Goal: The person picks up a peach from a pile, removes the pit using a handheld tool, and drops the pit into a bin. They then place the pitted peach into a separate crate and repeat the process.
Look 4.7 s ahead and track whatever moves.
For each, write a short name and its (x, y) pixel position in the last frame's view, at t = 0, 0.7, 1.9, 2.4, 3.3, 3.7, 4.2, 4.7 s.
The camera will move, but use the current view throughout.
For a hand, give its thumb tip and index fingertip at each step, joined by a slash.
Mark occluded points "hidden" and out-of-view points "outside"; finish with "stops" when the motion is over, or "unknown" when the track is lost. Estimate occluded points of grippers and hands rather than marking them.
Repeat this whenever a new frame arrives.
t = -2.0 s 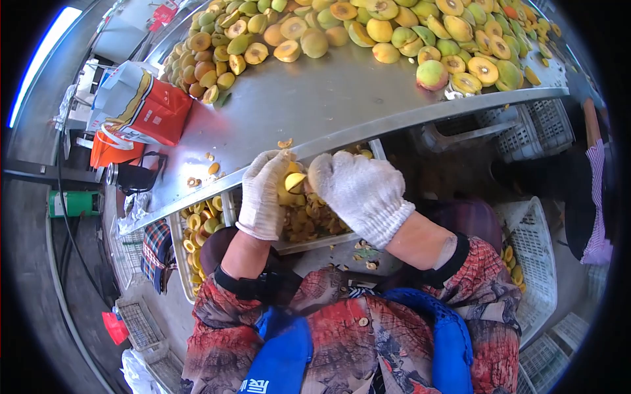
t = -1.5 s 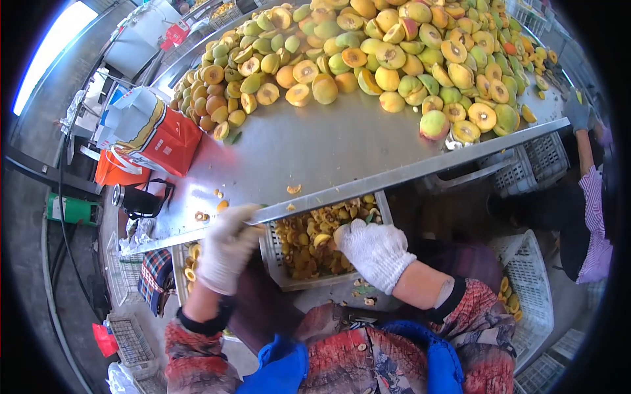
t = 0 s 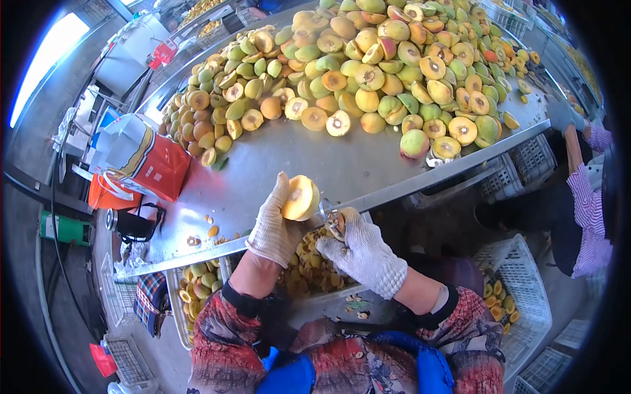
metal pitting tool: (333, 223) (328, 221) (275, 228) (260, 232) (277, 204) (277, 220) (293, 228) (301, 242)
orange-yellow peach half: (300, 198) (155, 235) (153, 250) stops
greenish peach half: (208, 157) (208, 157) (208, 157) (208, 157) (259, 168) (254, 198) (277, 220) (296, 235)
left hand: (281, 174)/(305, 183) (155, 228)/(148, 230) (143, 224)/(140, 220) (145, 228)/(139, 221) (262, 169)/(259, 160) (235, 174)/(259, 178) (243, 193)/(274, 195) (266, 207)/(292, 213)
right hand: (322, 243)/(332, 221) (313, 238)/(322, 226) (267, 251)/(272, 235) (251, 252)/(257, 238) (267, 225)/(277, 208) (278, 243)/(280, 223) (297, 253)/(296, 229) (305, 263)/(305, 241)

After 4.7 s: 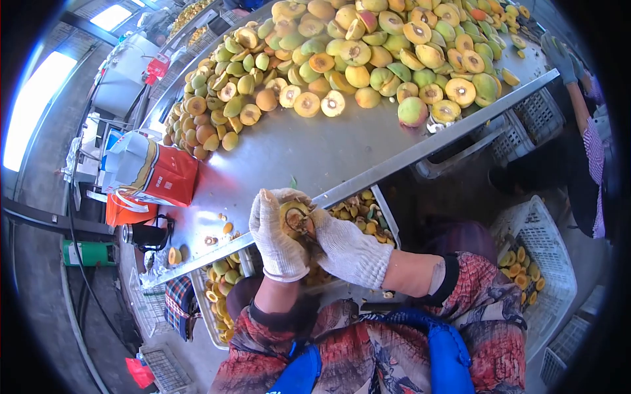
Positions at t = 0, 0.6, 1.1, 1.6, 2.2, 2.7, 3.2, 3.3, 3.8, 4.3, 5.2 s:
metal pitting tool: (305, 226) (313, 241) (313, 249) (313, 253) (309, 248) (327, 241) (326, 244) (326, 243) (323, 227) (318, 207) (321, 231)
greenish peach half: (295, 218) (305, 227) (306, 235) (304, 232) (303, 229) (226, 234) hidden hidden hidden hidden hidden
orange-yellow peach half: (307, 104) (307, 104) (307, 104) (307, 104) (307, 104) (307, 104) (307, 104) (307, 104) (312, 123) (298, 199) (311, 227)
left hand: (261, 194)/(289, 196) (288, 200)/(304, 209) (306, 209)/(312, 215) (324, 221)/(326, 219) (287, 207)/(306, 214) (228, 224)/(233, 230) (295, 110)/(283, 100) (309, 102)/(298, 90) (318, 125)/(305, 117) (274, 175)/(305, 177) (280, 199)/(312, 202)
right hand: (311, 246)/(309, 223) (309, 264)/(312, 241) (309, 271)/(314, 251) (307, 274)/(303, 264) (308, 280)/(307, 277) (340, 241)/(344, 236) (338, 249)/(342, 242) (340, 247)/(344, 240) (334, 243)/(333, 237) (312, 231)/(317, 206) (328, 254)/(323, 231)

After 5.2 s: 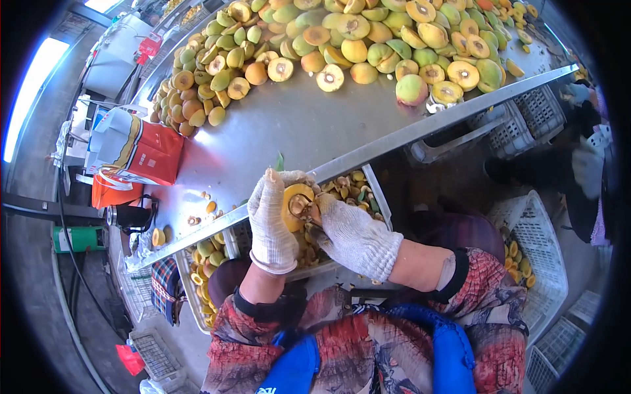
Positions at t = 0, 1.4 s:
metal pitting tool: (309, 211) (309, 230)
left hand: (262, 173)/(299, 178) (302, 188)/(306, 194)
right hand: (316, 237)/(311, 211) (310, 254)/(311, 232)

